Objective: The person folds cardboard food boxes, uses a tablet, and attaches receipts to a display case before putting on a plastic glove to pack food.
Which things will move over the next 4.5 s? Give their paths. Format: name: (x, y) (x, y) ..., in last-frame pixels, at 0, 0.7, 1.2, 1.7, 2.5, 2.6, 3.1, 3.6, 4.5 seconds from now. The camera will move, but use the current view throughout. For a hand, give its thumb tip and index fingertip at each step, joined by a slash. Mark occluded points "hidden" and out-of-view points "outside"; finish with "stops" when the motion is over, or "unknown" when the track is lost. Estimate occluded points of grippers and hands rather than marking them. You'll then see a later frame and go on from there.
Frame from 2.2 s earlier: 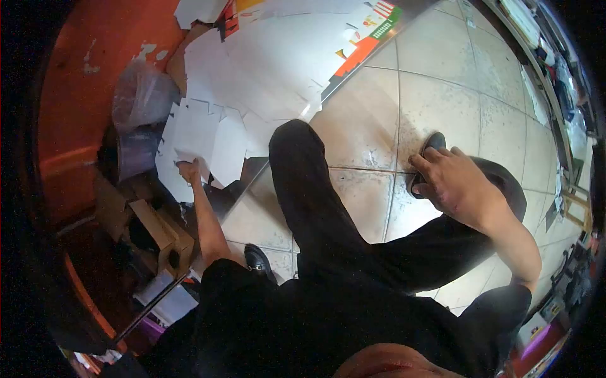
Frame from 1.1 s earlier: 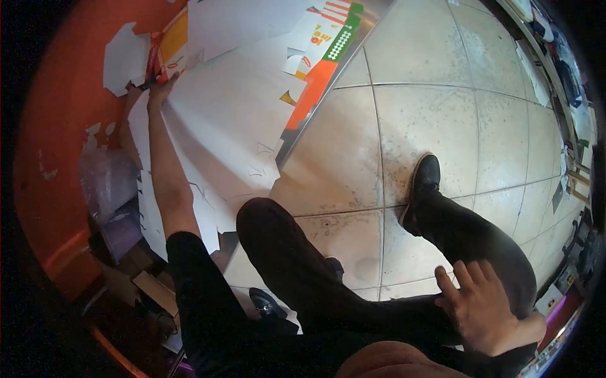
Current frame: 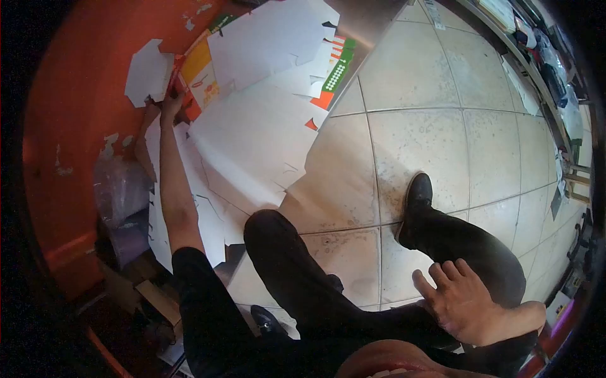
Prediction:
yellow, orange and green cardboard food box: (195, 66) (196, 69) (193, 62) (202, 53) (213, 51) (214, 52) (221, 62) stops
large flat white box blank: (251, 137) (263, 147) (270, 148) (268, 149) (274, 142) stops
flat white box blank with tabs: (270, 43) (267, 48) (277, 47) (293, 56) (307, 66) (307, 66) (310, 68) (315, 68) (315, 68)
flat orange and yellow printed box blank: hidden hidden (212, 89) (225, 85) (221, 86) (222, 86) (219, 97) hidden hidden
left hand: (185, 87)/(176, 97) (193, 94)/(192, 94) (137, 95)/(148, 86) (209, 79)/(205, 78) (199, 78)/(191, 76) (196, 78)/(189, 77) (195, 81)/(195, 82) (226, 99)/(219, 85) (217, 100)/(223, 85)
right hand: (432, 302)/(421, 273) (424, 298)/(418, 272) (419, 301)/(415, 274) (417, 300)/(412, 274) (416, 298)/(411, 267) (414, 297)/(411, 267) (413, 297)/(407, 269) (409, 299)/(405, 271) (409, 300)/(404, 273)

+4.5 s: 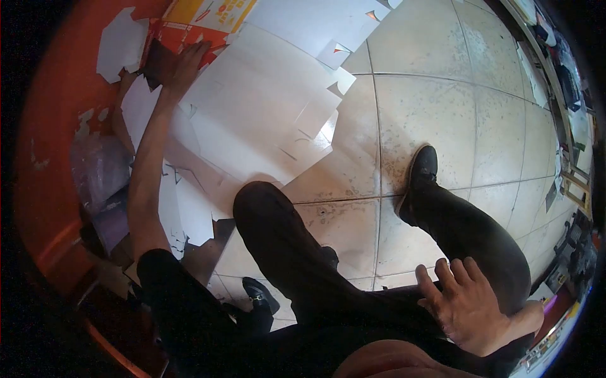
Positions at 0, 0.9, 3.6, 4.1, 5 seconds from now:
yellow, orange and green cardboard food box: (206, 16) (138, 30) hidden hidden hidden
large flat white box blank: (265, 104) (276, 97) (276, 97) hidden hidden
left hand: (199, 57)/(207, 39) (117, 77)/(116, 72) (214, 103)/(89, 83) unknown

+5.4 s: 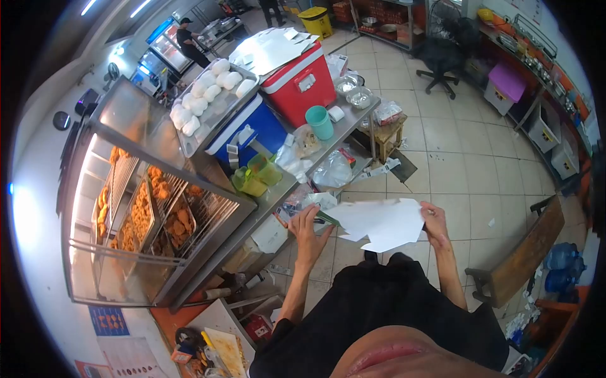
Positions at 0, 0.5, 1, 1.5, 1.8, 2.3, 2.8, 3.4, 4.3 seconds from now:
yellow, orange and green cardboard food box: (374, 223) (402, 197) (450, 131) (451, 162) (448, 165) (395, 216) (408, 287) outside outside
left hand: (331, 226)/(317, 207) (401, 191)/(399, 194) (455, 123)/(457, 129) (461, 160)/(465, 163) (460, 157)/(464, 161) (446, 230)/(444, 224) (425, 285)/(417, 283) outside outside
right hand: (421, 207)/(419, 202) (443, 155)/(437, 156) (448, 130)/(439, 138) (452, 175)/(445, 178) (459, 187)/(453, 192) (411, 231)/(407, 231) (414, 265)/(411, 268) outside outside

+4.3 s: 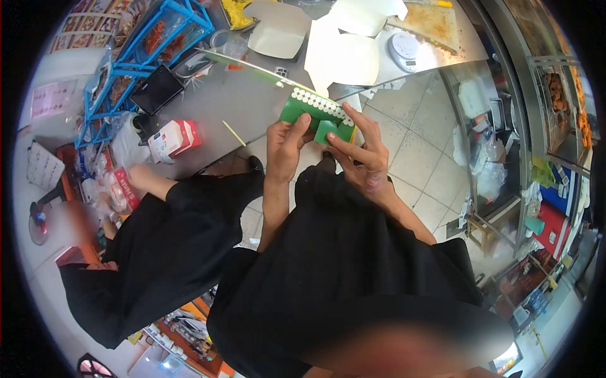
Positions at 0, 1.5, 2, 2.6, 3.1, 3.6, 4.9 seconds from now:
yellow, orange and green cardboard food box: (298, 99) (505, 120) (543, 96) (544, 60) (542, 54) (540, 57) (539, 88)
left hand: (304, 115)/(317, 108) (515, 105)/(511, 103) (534, 64)/(529, 67) (548, 46)/(545, 43) (543, 42)/(541, 39) (547, 55)/(545, 54) (541, 98)/(548, 79)
right hand: (334, 145)/(331, 132) (507, 135)/(514, 123) (559, 119)/(558, 116) (550, 84)/(554, 75) (551, 86)/(556, 75) (546, 71)/(551, 68) (539, 85)/(536, 77)

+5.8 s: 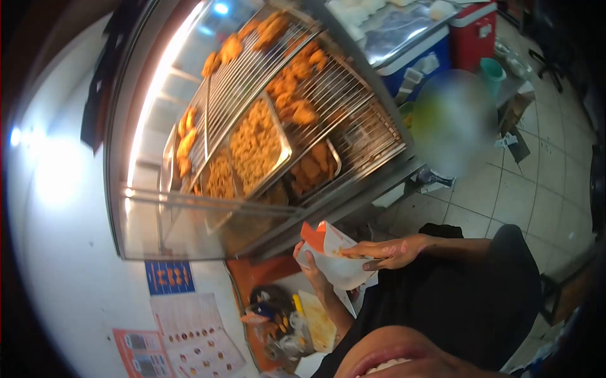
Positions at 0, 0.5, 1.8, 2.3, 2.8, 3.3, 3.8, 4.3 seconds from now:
yellow, orange and green cardboard food box: (336, 257) (362, 261) (361, 340) (309, 327) (304, 324) stops
white printed paper receipts: hidden hidden outside outside outside outside (385, 336) (341, 239)
left hand: (310, 249)/(301, 239) (317, 252)/(328, 239) outside/(317, 372) outside outside outside (373, 351)/(374, 336) (310, 239)/(319, 227)
right hand: (363, 264)/(347, 246) (366, 250)/(357, 246) (319, 363)/(314, 369) (289, 348)/(282, 352) outside outside (379, 354)/(377, 341) (360, 280)/(350, 269)

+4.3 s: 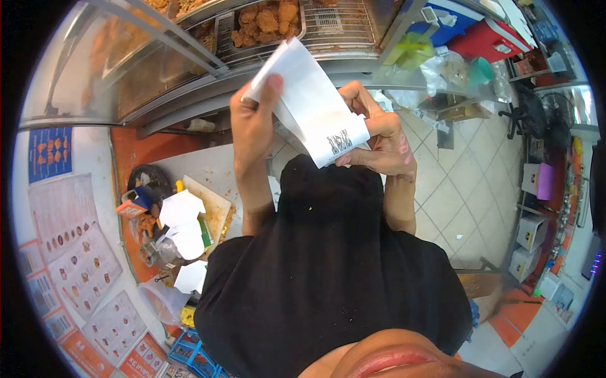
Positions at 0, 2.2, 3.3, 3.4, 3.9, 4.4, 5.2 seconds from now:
white printed paper receipts: (308, 102) (453, 20) (388, 54) (383, 55) (376, 35) (326, 36) (359, 9)
left hand: (275, 78)/(289, 70) (493, 23)/outside (379, 32)/(391, 33) (376, 61)/(375, 55) outside (381, 11)/(381, 9) outside

